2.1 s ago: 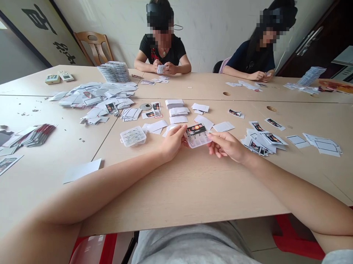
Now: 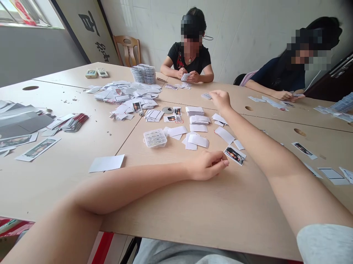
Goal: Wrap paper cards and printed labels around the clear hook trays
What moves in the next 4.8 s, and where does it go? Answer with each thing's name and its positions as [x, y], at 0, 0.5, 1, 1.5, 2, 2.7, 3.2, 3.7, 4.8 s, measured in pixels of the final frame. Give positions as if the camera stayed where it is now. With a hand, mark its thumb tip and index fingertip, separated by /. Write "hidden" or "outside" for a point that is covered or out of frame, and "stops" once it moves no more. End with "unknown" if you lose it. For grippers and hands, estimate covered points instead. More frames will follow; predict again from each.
clear hook tray: [155, 137] [152, 137] [163, 131] [189, 126] [217, 162] [217, 162] [217, 162] [217, 162] [222, 168]
bunch of printed labels and paper cards: [301, 165] [301, 165] [301, 165] [301, 165] [301, 165] [301, 165] [298, 161] [315, 158] [315, 143]
left hand: [228, 163]/[225, 167] [235, 208]/[230, 196] [233, 208]/[222, 196] [234, 208]/[224, 196] [232, 203]/[219, 191] [227, 179]/[220, 177] [227, 184]/[223, 182] [227, 186]/[224, 185] [230, 178]/[228, 169]
right hand: [205, 94]/[203, 94] [157, 148]/[141, 133] [163, 144]/[154, 124] [179, 136]/[187, 123] [239, 150]/[235, 146] [299, 161]/[299, 151] [299, 172]/[291, 154] [318, 157]/[308, 154] [331, 145]/[321, 139]

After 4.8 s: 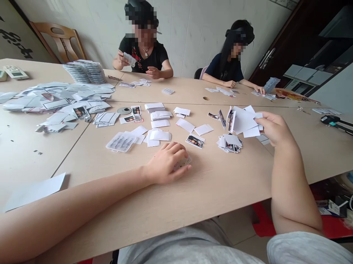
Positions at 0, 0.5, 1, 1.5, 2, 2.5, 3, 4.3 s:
bunch of printed labels and paper cards: [240, 121] [216, 134] [207, 134] [205, 130] [206, 132] [209, 131] [213, 133] [199, 143]
left hand: [189, 167]/[188, 159] [193, 135]/[188, 143] [182, 132]/[178, 141] [181, 131]/[180, 139] [181, 130]/[175, 139] [182, 127]/[179, 139] [176, 125]/[173, 133] [188, 148]/[187, 148]
right hand: [253, 120]/[248, 118] [229, 130]/[226, 132] [225, 130]/[223, 131] [224, 128]/[219, 124] [225, 127]/[222, 123] [225, 127]/[224, 123] [226, 128]/[227, 127] [210, 144]/[202, 131]

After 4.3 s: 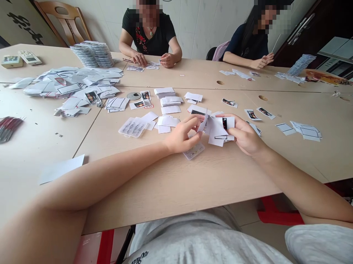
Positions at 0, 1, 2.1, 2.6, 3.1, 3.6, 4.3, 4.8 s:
bunch of printed labels and paper cards: [217, 128] [228, 134] [227, 136] [229, 137] [230, 140] [231, 141] [232, 139] [229, 141]
white paper card: hidden hidden [240, 159] [245, 158] [247, 163] [250, 164] [252, 159] [241, 163]
left hand: [200, 135]/[199, 134] [202, 136]/[201, 136] [201, 128]/[199, 128] [197, 128]/[205, 129] [195, 136]/[207, 132] [194, 139]/[209, 139] [196, 139]/[209, 141] [192, 140]/[212, 135]
right hand: [225, 131]/[217, 118] [235, 133]/[220, 126] [233, 134]/[220, 122] [231, 136]/[220, 122] [230, 139]/[217, 126] [231, 140]/[218, 128] [235, 138]/[223, 124] [237, 141]/[220, 130]

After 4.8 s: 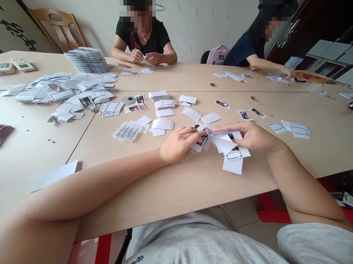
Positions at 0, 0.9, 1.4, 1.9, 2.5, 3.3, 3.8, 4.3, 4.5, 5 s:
bunch of printed labels and paper cards: [222, 143] [220, 142] [218, 144] [210, 141] [207, 143] [206, 140] [203, 136] [203, 134] [203, 132] [199, 133]
printed label on white backing: hidden hidden [209, 147] [201, 147] [204, 146] [203, 144] [207, 137] [207, 142] [208, 139] [214, 136]
white paper card: [233, 164] [224, 159] stops
left hand: [186, 143]/[206, 137] [191, 144]/[204, 141] [198, 136]/[196, 129] [197, 129]/[189, 137] [195, 130]/[187, 138] [193, 128]/[185, 136] [192, 128]/[183, 135] [196, 129]/[183, 137] [196, 126]/[185, 137] [197, 130]/[186, 139]
right hand: [230, 142]/[213, 133] [227, 140]/[217, 133] [226, 139]/[215, 132] [225, 127]/[211, 120] [218, 151]/[210, 138] [221, 136]/[215, 136] [218, 130]/[217, 131] [218, 121]/[230, 118] [220, 122]/[223, 126] [217, 126]/[217, 139]

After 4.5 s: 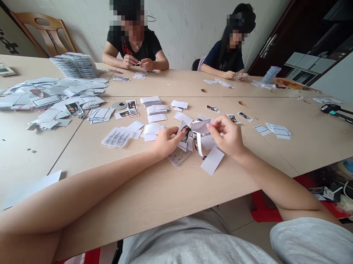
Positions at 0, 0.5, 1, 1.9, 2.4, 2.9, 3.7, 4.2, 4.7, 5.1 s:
printed label on white backing: [198, 144] [203, 140] [205, 140] [208, 139] [224, 137] [234, 133] [234, 133] [234, 133] hidden hidden
left hand: [187, 131]/[177, 141] [188, 135]/[177, 143] [189, 134]/[175, 142] [190, 134]/[177, 142] [189, 134]/[181, 142] [191, 132]/[189, 138] [193, 134]/[186, 142] [195, 137]/[187, 143] [194, 139]/[189, 143] [191, 137]/[187, 141]
right hand: [209, 126]/[212, 130] [206, 131]/[208, 142] [208, 126]/[203, 129] [210, 126]/[211, 133] [225, 126]/[228, 126] [200, 138]/[198, 130] [210, 136]/[202, 135] [203, 139]/[198, 133] [209, 131]/[203, 132] [212, 126]/[211, 125]

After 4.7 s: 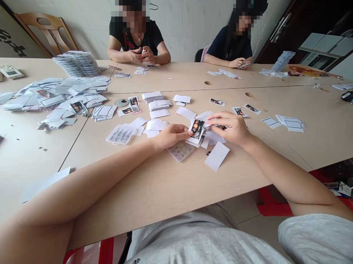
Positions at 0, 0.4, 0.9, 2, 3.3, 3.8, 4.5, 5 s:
bunch of printed labels and paper cards: [200, 132] [200, 130] [203, 126] [197, 133] [197, 133] [197, 134] [197, 139] [198, 138]
left hand: [197, 134]/[191, 138] [193, 132]/[190, 137] [187, 125]/[178, 123] [198, 139]/[196, 138] [198, 146]/[192, 143] [198, 146]/[192, 142] [199, 146]/[197, 141] [198, 140]/[195, 135]
right hand: [212, 126]/[206, 126] [216, 119]/[214, 119] [218, 116]/[218, 114] [206, 137]/[203, 131] [204, 134]/[204, 138] [204, 136]/[199, 138] [206, 134]/[202, 133] [203, 137]/[194, 130]

